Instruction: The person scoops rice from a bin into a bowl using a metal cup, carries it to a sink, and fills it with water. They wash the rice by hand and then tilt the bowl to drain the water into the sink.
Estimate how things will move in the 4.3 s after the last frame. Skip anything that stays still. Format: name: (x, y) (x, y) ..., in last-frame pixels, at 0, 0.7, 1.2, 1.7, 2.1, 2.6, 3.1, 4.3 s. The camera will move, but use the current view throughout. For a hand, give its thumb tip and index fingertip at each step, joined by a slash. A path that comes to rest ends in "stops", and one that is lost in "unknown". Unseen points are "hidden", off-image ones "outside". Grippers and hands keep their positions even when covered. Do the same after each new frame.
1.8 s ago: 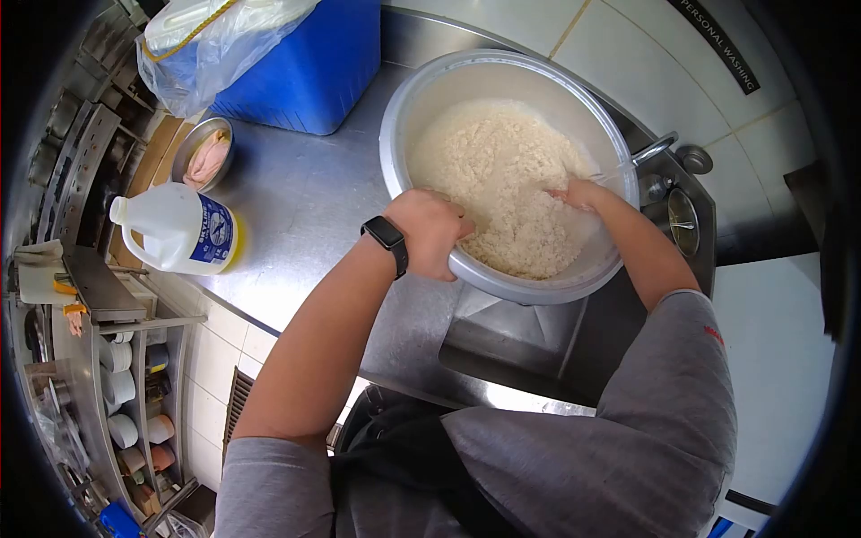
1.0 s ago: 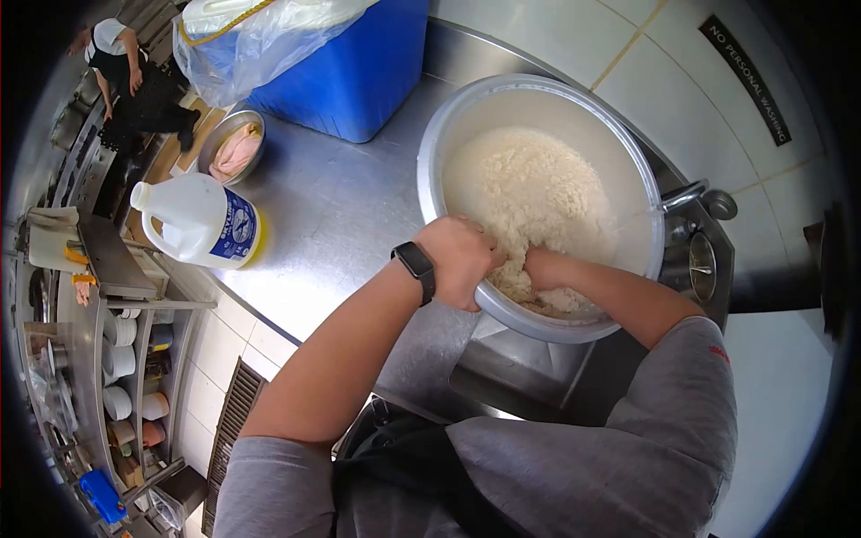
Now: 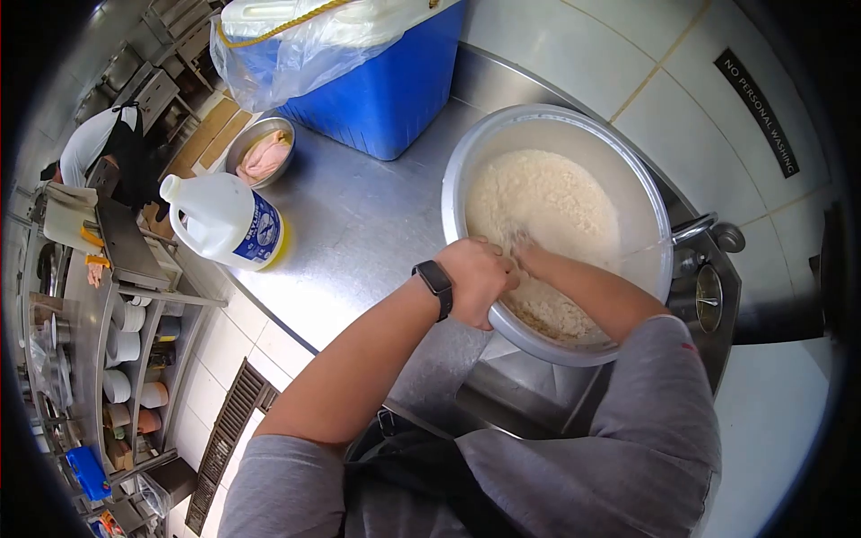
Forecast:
left hand: (488, 313)/(499, 285) (486, 316)/(498, 285) (488, 314)/(496, 286) (487, 315)/(498, 285) (487, 315)/(511, 280) (497, 312)/(517, 274) (487, 312)/(496, 283) (487, 314)/(502, 283)
right hand: (514, 247)/(513, 245) (523, 224)/(525, 217) (512, 229)/(513, 213) (569, 197)/(587, 191) (565, 292)/(560, 302) (503, 277)/(503, 272) (582, 214)/(587, 212) (525, 207)/(527, 192)

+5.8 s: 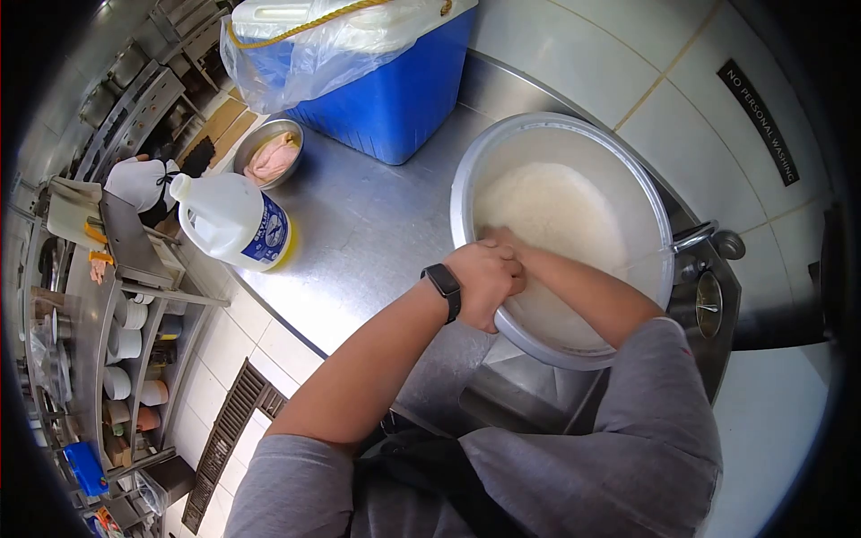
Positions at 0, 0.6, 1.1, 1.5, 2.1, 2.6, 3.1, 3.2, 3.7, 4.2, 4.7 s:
left hand: (494, 315)/(508, 288) (490, 318)/(500, 291) (490, 318)/(497, 291) (494, 318)/(511, 285) (492, 315)/(503, 289) (487, 309)/(492, 284) (488, 313)/(489, 287) (488, 314)/(491, 287) stops
right hand: (477, 245)/(474, 238) (525, 220)/(522, 205) (593, 243)/(600, 233) (523, 295)/(518, 291) (575, 222)/(581, 209) (513, 295)/(506, 273) (567, 206)/(576, 197) (597, 233)/(601, 227) (516, 280)/(516, 275) (574, 210)/(577, 207) (532, 304)/(533, 301)

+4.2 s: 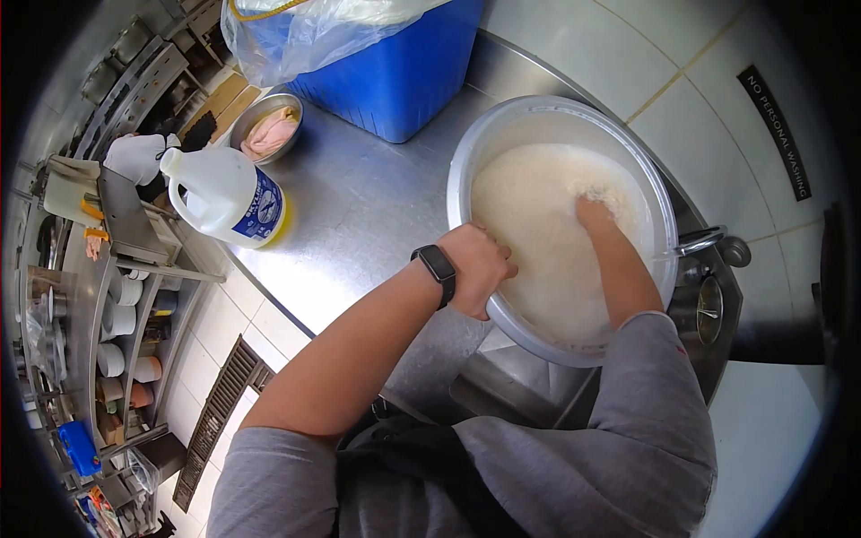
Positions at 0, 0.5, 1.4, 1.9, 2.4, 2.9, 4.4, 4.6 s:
right hand: (580, 201)/(583, 198) (530, 295)/(531, 292) (571, 291)/(567, 289) (541, 187)/(546, 190) (564, 295)/(563, 295) (558, 207)/(561, 204) (548, 186)/(553, 184) (478, 191)/(478, 184)

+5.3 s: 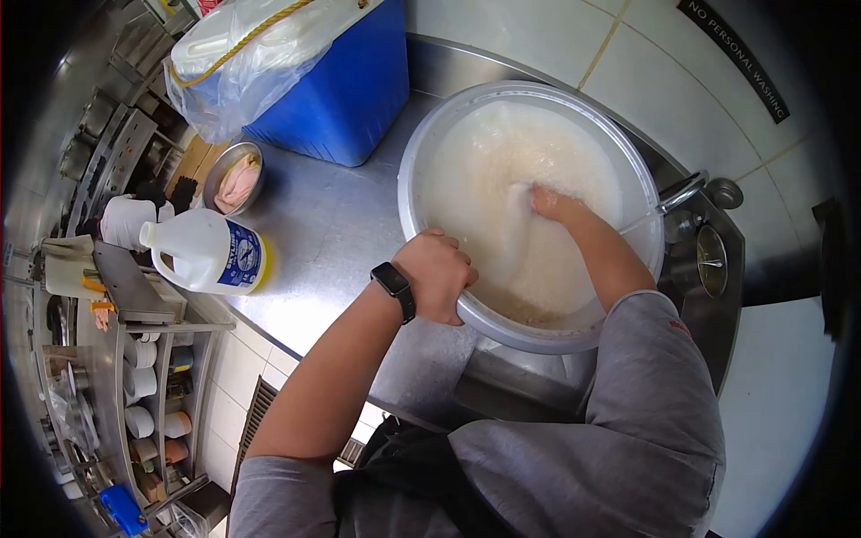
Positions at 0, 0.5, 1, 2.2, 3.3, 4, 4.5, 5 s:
right hand: (527, 205)/(518, 186) (584, 248)/(585, 249) (457, 244)/(459, 236) (475, 218)/(480, 218) (527, 197)/(531, 190) (514, 284)/(517, 283) (561, 197)/(562, 194) (464, 238)/(463, 227)

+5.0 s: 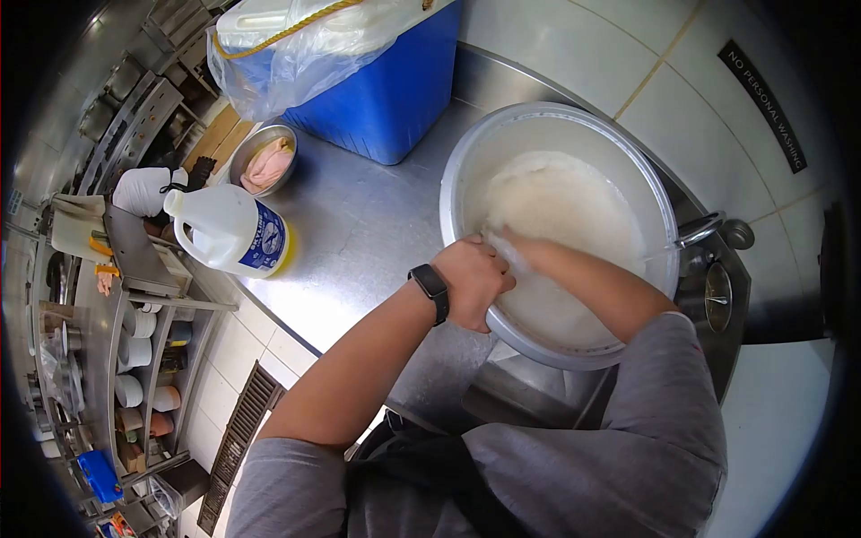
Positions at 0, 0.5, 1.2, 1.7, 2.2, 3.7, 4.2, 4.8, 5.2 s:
large metal bowl of rice: (558, 235) (559, 234) (562, 237) (561, 237) (569, 242) (561, 237) (560, 236) (570, 241) (578, 248)
right hand: (493, 249)/(491, 239) (570, 245)/(557, 228) (498, 293)/(489, 281) (568, 232)/(572, 225) (603, 257)/(608, 253) (543, 287)/(550, 281) (508, 205)/(513, 205) (580, 286)/(574, 261) (614, 235)/(619, 224)

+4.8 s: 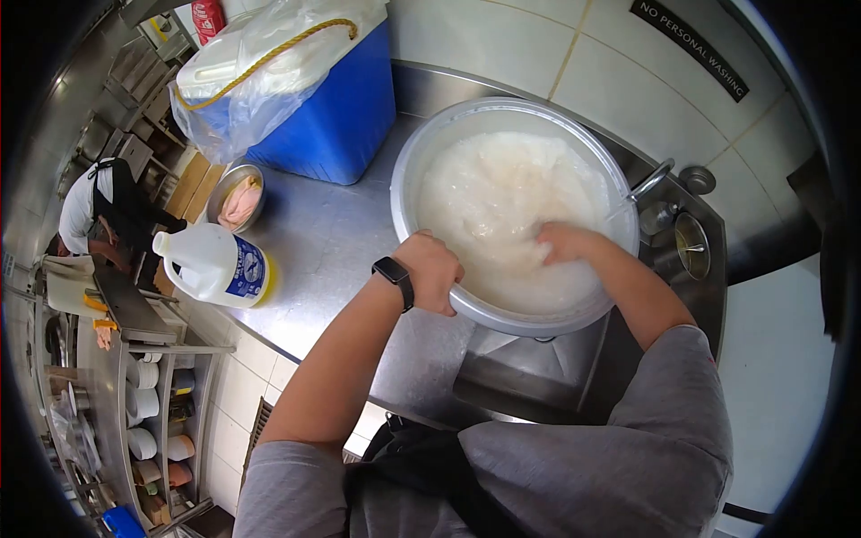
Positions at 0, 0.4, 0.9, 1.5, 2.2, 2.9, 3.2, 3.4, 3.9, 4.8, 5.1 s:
large metal bowl of rice: (514, 217) (523, 220) (528, 219) (516, 290) (468, 382) (476, 366) (480, 366) (480, 362) (483, 354) (501, 355) (506, 355)
left hand: (446, 302)/(444, 283) (452, 304)/(452, 282) (419, 192)/(390, 157) (387, 255)/(384, 250) (350, 396)/(349, 381) (385, 416)/(383, 380) (400, 420)/(396, 385) (409, 423)/(406, 386) (437, 428)/(429, 393) (498, 445)/(479, 420) (517, 451)/(495, 428)
right hand: (545, 262)/(535, 240) (567, 207)/(572, 196) (629, 224)/(637, 206) (621, 318)/(627, 295) (598, 378)/(600, 358) (600, 322)/(587, 322) (592, 324)/(582, 325) (589, 319)/(579, 322) (582, 319)/(579, 320) (577, 308)/(569, 309) (576, 307)/(567, 307)

